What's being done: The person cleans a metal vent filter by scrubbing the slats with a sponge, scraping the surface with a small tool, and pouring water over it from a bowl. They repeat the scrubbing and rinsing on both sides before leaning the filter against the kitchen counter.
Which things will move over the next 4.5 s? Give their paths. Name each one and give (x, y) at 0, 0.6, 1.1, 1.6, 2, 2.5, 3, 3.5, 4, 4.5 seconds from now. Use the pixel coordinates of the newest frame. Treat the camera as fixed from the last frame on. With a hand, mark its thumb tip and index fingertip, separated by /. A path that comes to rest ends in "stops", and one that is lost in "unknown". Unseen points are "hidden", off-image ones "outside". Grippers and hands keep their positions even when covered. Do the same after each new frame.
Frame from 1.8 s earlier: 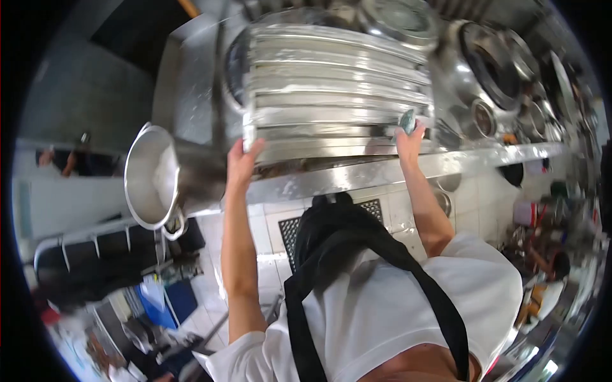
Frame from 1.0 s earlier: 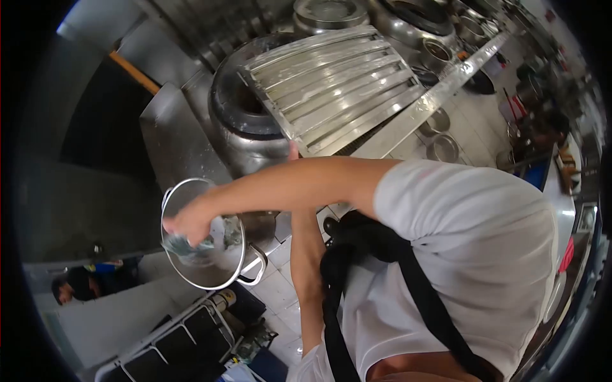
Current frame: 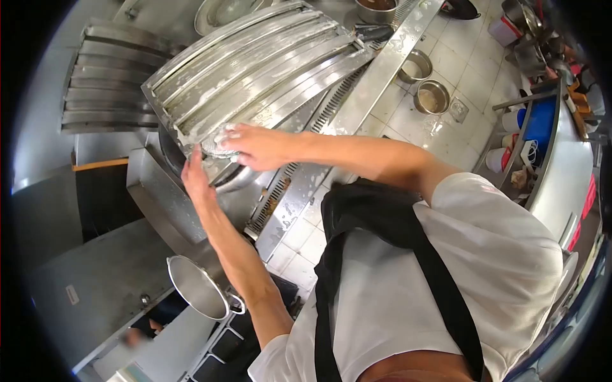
slatted metal vent filter: (256, 78) outside outside outside outside outside outside outside outside (217, 35)
blue-green sponge: (220, 143) (174, 44) (225, 39) (248, 48) (227, 34) (152, 11) (261, 66) (288, 77) (337, 11) (337, 11)
small steel bowl: hidden hidden hidden hidden hidden hidden hidden hidden outside (237, 6)
left hand: (198, 147)/(200, 146) (132, 4)/(136, 15) outside outside outside outside outside outside (132, 6)/(125, 22) (125, 34)/(106, 54)
right hand: (236, 155)/(221, 143) (206, 31)/(181, 24) (241, 15)/(225, 9) (253, 27)/(236, 18) (245, 22)/(231, 16) outside (270, 50)/(269, 49) (309, 68)/(304, 63) outside outside

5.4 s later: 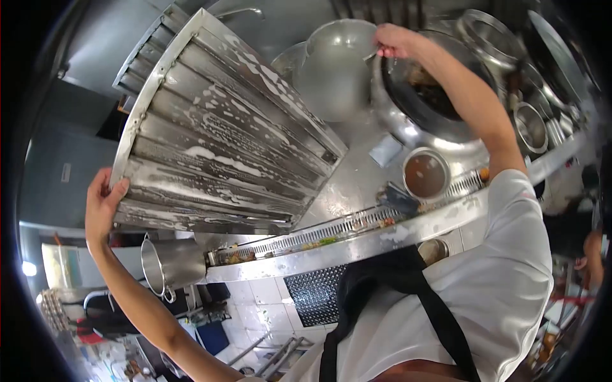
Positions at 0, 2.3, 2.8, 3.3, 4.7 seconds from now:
slatted metal vent filter: (218, 143) (213, 203) (208, 191) (204, 177) (190, 224)
small steel bowl: (340, 55) (197, 177) (300, 76) (376, 26) (177, 185)
left hand: (125, 180)/(123, 172) (110, 188)/(111, 167) unknown
right hand: (372, 41)/(370, 44) (390, 92)/(349, 21) unknown

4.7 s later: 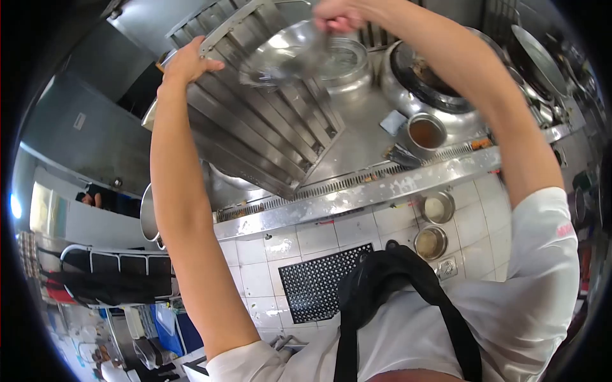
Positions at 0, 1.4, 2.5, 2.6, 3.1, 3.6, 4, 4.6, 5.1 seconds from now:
slatted metal vent filter: (260, 105) hidden (267, 105) (265, 106) (255, 96) (250, 99) (255, 98) (251, 91) (251, 93)
small steel bowl: (285, 54) hidden (341, 52) stops
dark flat scraping pad: (404, 158) (404, 158) (404, 158) (404, 158) (393, 162) (388, 164) (224, 89) (214, 92) (228, 107)

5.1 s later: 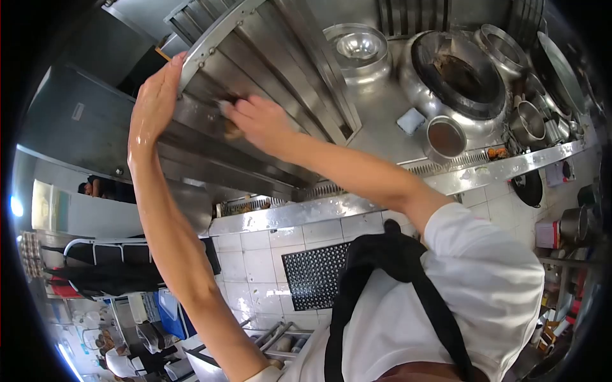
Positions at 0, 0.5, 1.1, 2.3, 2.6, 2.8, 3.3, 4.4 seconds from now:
slatted metal vent filter: (258, 100) (268, 106) (261, 119) (270, 116) (275, 114) (269, 123) (278, 108) (273, 106)
dark flat scraping pad: (229, 118) (199, 95) (195, 96) (203, 99) (202, 98) (230, 110) (313, 107) (286, 95)
left hand: (176, 57)/(183, 56) (182, 59)/(185, 59) (186, 62)/(182, 61) (189, 57)/(189, 56) (194, 52)/(193, 53) (194, 56)/(190, 58) (194, 50)/(188, 56) (221, 14)/(207, 24)
right hand: (234, 119)/(223, 108) (226, 110)/(222, 96) (214, 105)/(208, 89) (230, 110)/(214, 95) (222, 111)/(206, 94) (234, 116)/(221, 102) (317, 123)/(311, 102) (283, 97)/(271, 81)

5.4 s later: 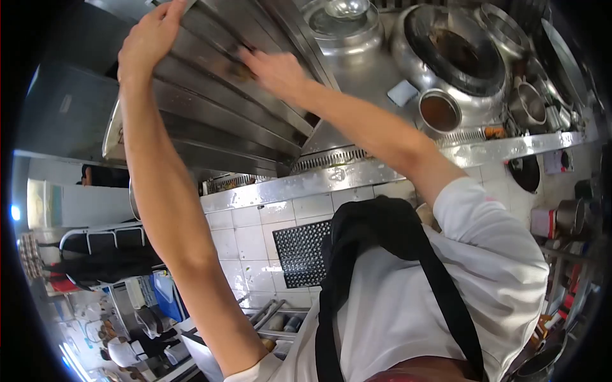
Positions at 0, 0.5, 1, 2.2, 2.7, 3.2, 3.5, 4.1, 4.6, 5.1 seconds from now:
slatted metal vent filter: (229, 86) (203, 75) (210, 71) (233, 74) (226, 78) (214, 83) (220, 79) (221, 80) (196, 95) (197, 105)
dark flat scraping pad: (241, 63) (207, 21) (234, 55) (312, 92) (311, 93) (264, 37) (219, 19) (193, 40) (202, 29) (202, 27)
left hand: outside/(173, 2) outside/(173, 6) outside/(170, 6) outside/(166, 7) outside/(166, 8) (185, 9)/outside (190, 15)/(181, 36) (178, 23)/(175, 41) (169, 6)/(165, 7) (155, 15)/(155, 34)
right hand: (246, 64)/(236, 49) (229, 44)/(217, 26) (234, 56)/(225, 39) (326, 63)/(303, 70) (309, 93)/(301, 81) (254, 32)/(278, 15) (208, 18)/outside (214, 53)/(194, 21) (219, 34)/(217, 14) (200, 35)/(203, 18)

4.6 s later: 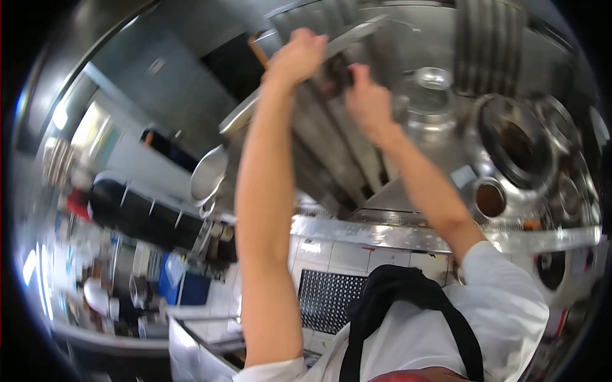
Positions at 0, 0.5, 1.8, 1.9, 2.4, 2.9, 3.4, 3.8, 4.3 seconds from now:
slatted metal vent filter: (320, 124) (321, 133) (314, 135) stops
dark flat scraping pad: (342, 74) (342, 73) (342, 73) (342, 72) (347, 77) (349, 75) (346, 92) (347, 92) (352, 81)
left hand: (325, 43)/(316, 40) (318, 47)/(306, 59) (315, 46)/(304, 58) (316, 46)/(305, 58) (321, 49)/(309, 59) (324, 51)/(312, 60) (328, 52)/(312, 61) (327, 53)/(309, 64) (330, 57)/(311, 64)
right hand: (354, 85)/(357, 68) (339, 79)/(345, 66) (345, 78)/(339, 61) (345, 78)/(338, 59) (349, 83)/(343, 65) (346, 81)/(340, 62) (348, 93)/(337, 73) (348, 94)/(342, 73) (349, 88)/(345, 66)

